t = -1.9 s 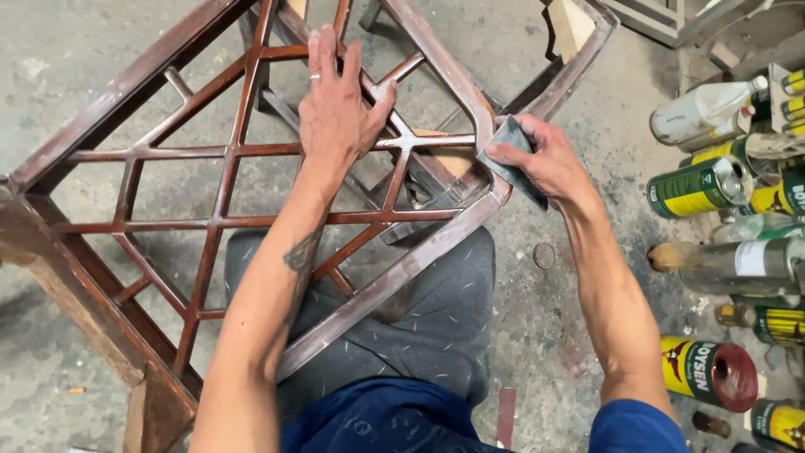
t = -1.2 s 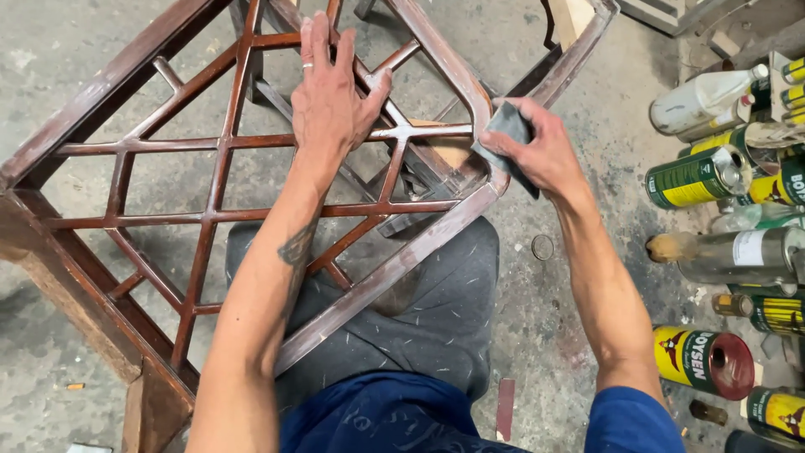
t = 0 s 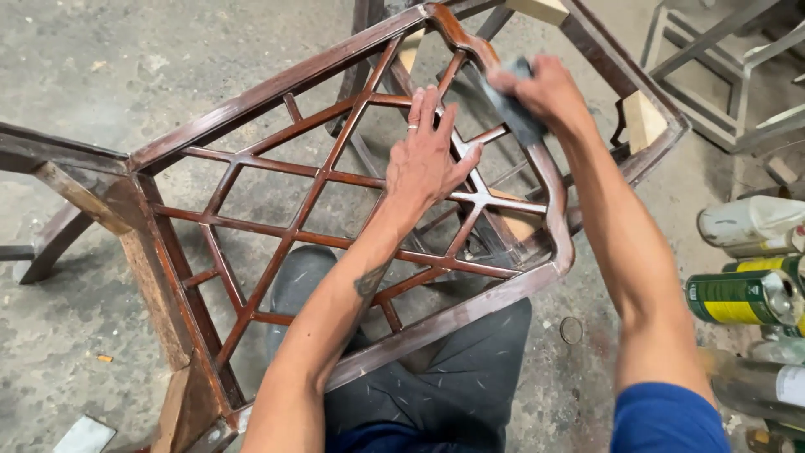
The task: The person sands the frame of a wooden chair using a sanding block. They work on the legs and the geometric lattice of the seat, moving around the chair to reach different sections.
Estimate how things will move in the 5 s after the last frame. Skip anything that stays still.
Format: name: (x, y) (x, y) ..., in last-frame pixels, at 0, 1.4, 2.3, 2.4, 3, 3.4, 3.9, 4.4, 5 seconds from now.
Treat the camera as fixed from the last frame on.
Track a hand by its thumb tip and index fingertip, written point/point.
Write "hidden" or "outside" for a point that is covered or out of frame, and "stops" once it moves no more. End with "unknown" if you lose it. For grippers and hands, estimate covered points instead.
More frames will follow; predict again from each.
gray sanding block: (513, 101) (463, 24) (459, 18) (459, 27) (455, 27) (451, 28) (463, 82) (482, 108) (529, 85)
left hand: (481, 145)/(454, 108) (484, 60)/(440, 9) (486, 52)/(433, 12) (494, 50)/(435, 11) (477, 64)/(431, 10) (473, 47)/(428, 13) (461, 96)/(464, 64) (467, 125)/(483, 66) (315, 97)/(277, 59)
right hand: (492, 82)/(514, 88) (500, 102)/(518, 109) (499, 109)/(516, 120) (499, 109)/(516, 117) (500, 107)/(514, 115) (498, 110)/(514, 118) (492, 111)/(525, 75) (487, 122)/(478, 85) (541, 100)/(540, 90)

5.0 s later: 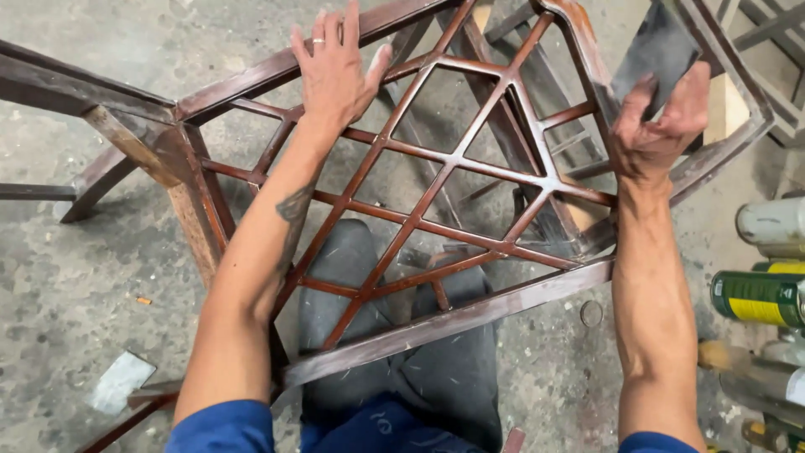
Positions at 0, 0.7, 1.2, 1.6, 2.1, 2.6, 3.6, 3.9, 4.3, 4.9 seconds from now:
gray sanding block: (657, 60) (675, 62) outside outside outside outside outside outside outside outside
left hand: (388, 47)/outside (387, 30)/outside (376, 20)/(337, 33) (373, 25)/(335, 42) (373, 25)/(333, 35) (375, 24)/(336, 33) stops
right hand: (661, 79)/(677, 70) (687, 66)/(732, 52) outside outside outside outside outside outside outside outside

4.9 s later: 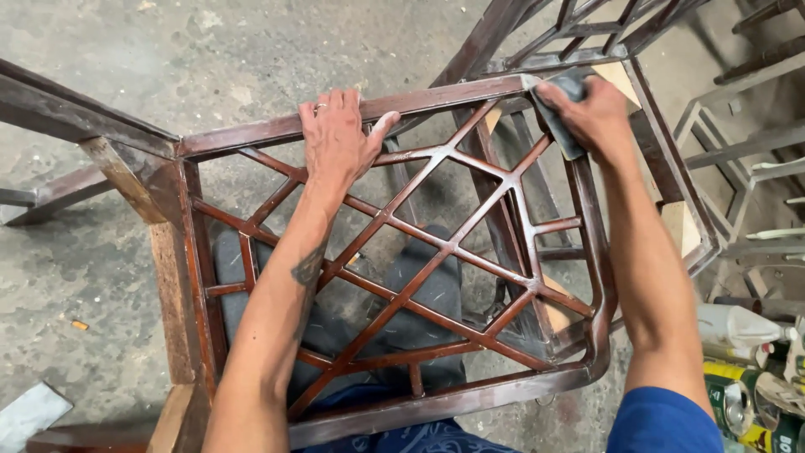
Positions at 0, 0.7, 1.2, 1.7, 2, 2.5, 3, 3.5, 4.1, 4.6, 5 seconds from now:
gray sanding block: (563, 108) (575, 112) (552, 95) (552, 89) (552, 93) (580, 107) (551, 89) (598, 105) (664, 279) (617, 313) (601, 225)
right hand: (546, 81)/(566, 103) (550, 86)/(569, 95) (529, 72)/(561, 84) (528, 66)/(559, 78) (528, 69)/(559, 87) (555, 83)/(580, 95) (528, 68)/(562, 88) (584, 80)/(605, 97) (674, 255)/(667, 278) (612, 292)/(629, 311) (587, 201)/(592, 208)

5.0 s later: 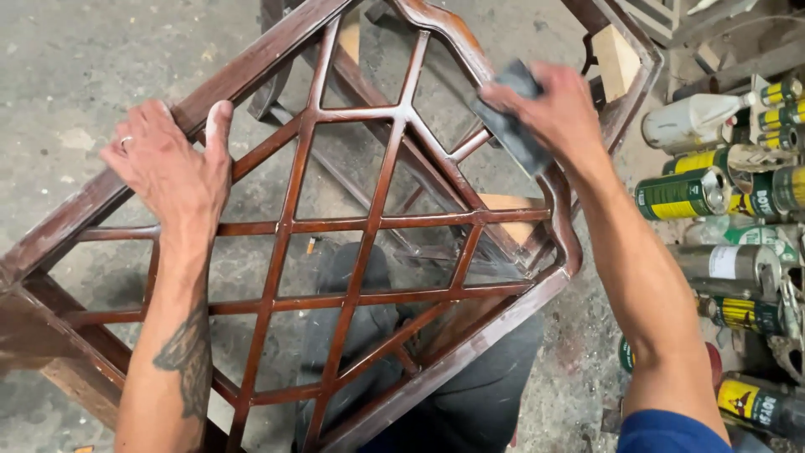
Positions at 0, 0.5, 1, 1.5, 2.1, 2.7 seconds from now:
gray sanding block: (516, 118) (493, 78) (493, 85) (517, 112) (641, 258) (633, 214)
wooden chair frame with reddish-brown lattice back: (277, 264) (277, 261) (275, 263) (280, 262) (284, 264) (399, 276)
left hand: (220, 105)/(177, 130) (218, 105)/(175, 133) (220, 105)/(176, 133) (223, 101)/(177, 127) (239, 108)/(185, 79) (577, 251)/(590, 198)
right hand: (490, 98)/(500, 101) (470, 56)/(486, 75) (473, 63)/(490, 83) (496, 88)/(523, 110) (659, 231)/(657, 253) (646, 201)/(647, 217)

